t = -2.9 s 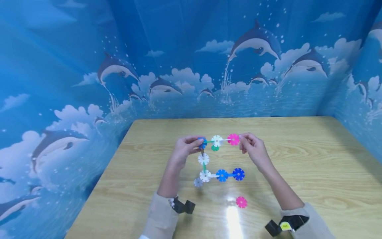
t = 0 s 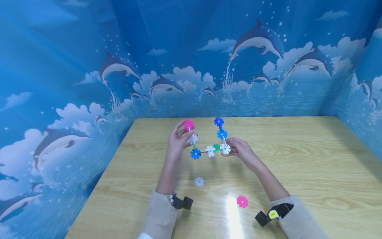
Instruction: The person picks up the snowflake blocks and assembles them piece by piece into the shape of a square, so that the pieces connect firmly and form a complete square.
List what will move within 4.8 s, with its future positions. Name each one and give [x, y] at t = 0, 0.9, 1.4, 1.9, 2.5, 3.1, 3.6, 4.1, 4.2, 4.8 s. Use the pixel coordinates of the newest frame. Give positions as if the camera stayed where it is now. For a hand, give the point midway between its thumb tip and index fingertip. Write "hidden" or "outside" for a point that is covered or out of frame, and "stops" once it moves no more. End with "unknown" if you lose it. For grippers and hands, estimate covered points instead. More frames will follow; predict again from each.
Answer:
multicolored snowflake block frame: [210, 151] [214, 152] [214, 153] [217, 156] [227, 166] [232, 172] [233, 173] [234, 174] [234, 174] [229, 176]
pale gray snowflake block: [199, 181] [199, 181] [211, 168] [245, 136] [245, 131] [230, 138] [229, 138] [228, 140] [228, 140] [224, 142]
left hand: [189, 126] [192, 126] [193, 126] [197, 128] [211, 134] [219, 138] [220, 139] [221, 138] [220, 138] [216, 140]
right hand: [225, 143] [199, 180] [211, 166] [246, 134] [245, 129] [230, 138] [229, 140] [227, 141] [226, 142] [224, 144]

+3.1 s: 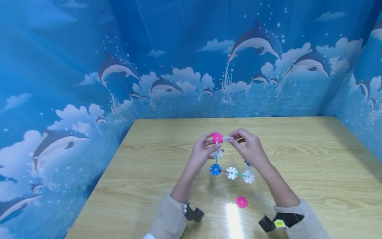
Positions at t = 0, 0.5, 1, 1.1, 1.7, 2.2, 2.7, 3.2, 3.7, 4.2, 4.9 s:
multicolored snowflake block frame: [232, 173] [232, 173] [233, 174] [233, 175] [228, 176] [228, 178] [220, 167] [212, 160] [214, 162] stops
pale gray snowflake block: [229, 138] [228, 139] [227, 140] [227, 141] [223, 143] [222, 144] [209, 135] [199, 131] [201, 131] [204, 132] [204, 132]
pink snowflake block: [242, 202] [242, 202] [242, 202] [242, 202] [242, 202] [242, 202] [242, 202] [242, 202] [242, 202] [241, 200] [242, 188]
left hand: [218, 138] [219, 139] [220, 138] [219, 138] [215, 140] [215, 140] [202, 133] [191, 128] [193, 129] stops
right hand: [229, 138] [228, 140] [226, 142] [225, 143] [223, 145] [222, 146] [233, 136] [238, 166] [238, 193] [239, 199] [240, 188]

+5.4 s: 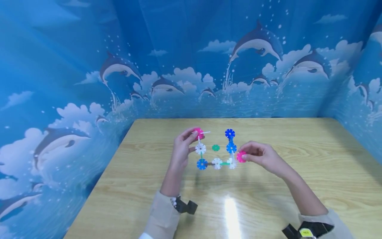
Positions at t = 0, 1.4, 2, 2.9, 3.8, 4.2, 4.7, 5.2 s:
multicolored snowflake block frame: [217, 163] [221, 170] [223, 172] [222, 171] [214, 165] stops
pale gray snowflake block: [205, 132] [213, 137] [216, 140] [215, 140] [203, 132] [205, 133] stops
pink snowflake block: [242, 157] [222, 138] [224, 140] [222, 141] [211, 132] [213, 132] stops
left hand: [197, 130] [205, 133] [208, 136] [208, 136] [196, 130] [197, 130] stops
right hand: [240, 154] [221, 133] [222, 136] [221, 137] [234, 138] [217, 146] [218, 148] [234, 140]

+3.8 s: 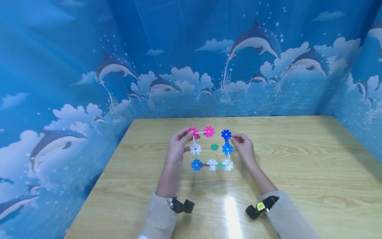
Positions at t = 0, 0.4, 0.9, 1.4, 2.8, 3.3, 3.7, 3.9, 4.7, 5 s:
multicolored snowflake block frame: [212, 165] [214, 166] [215, 168] [214, 166] [216, 168] [219, 170] [220, 171] [220, 171] [219, 169] [221, 166]
pale gray snowflake block: [201, 132] [203, 133] [206, 135] [204, 134] [205, 134] [207, 135] [207, 136] [208, 137] [205, 136] [205, 134]
green snowflake block: [214, 147] [214, 147] [215, 148] hidden [223, 132] [224, 133] [225, 134] [225, 134] [223, 135] [223, 130]
left hand: [194, 130] [195, 130] [198, 131] [197, 131] [198, 131] [200, 134] [201, 135] [202, 136] [199, 134] [199, 133]
right hand: [232, 137] [216, 146] [217, 147] [232, 139] [222, 133] [223, 134] [223, 134] [223, 135] [221, 136] [227, 125]

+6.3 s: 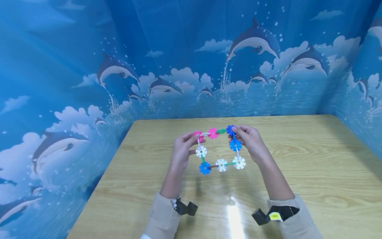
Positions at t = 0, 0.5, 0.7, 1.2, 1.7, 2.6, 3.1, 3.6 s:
multicolored snowflake block frame: [221, 165] [222, 165] [223, 165] [222, 165] [224, 166] [222, 167] [226, 174] [230, 175]
pale gray snowflake block: [205, 134] [206, 135] [207, 135] [206, 134] [207, 135] [212, 137] [219, 149] [221, 152]
pink snowflake block: [213, 133] [213, 133] [214, 134] [214, 133] [215, 134] [219, 137] [225, 150] [228, 153]
green snowflake block: [221, 131] [222, 131] [223, 132] [222, 131] [223, 132] [226, 136] [231, 150] [234, 152]
left hand: [200, 133] [200, 133] [200, 133] [199, 133] [201, 133] [204, 135] [211, 146] [213, 151]
right hand: [232, 130] [231, 129] [232, 129] [232, 129] [231, 129] [235, 133] [237, 147] [240, 149]

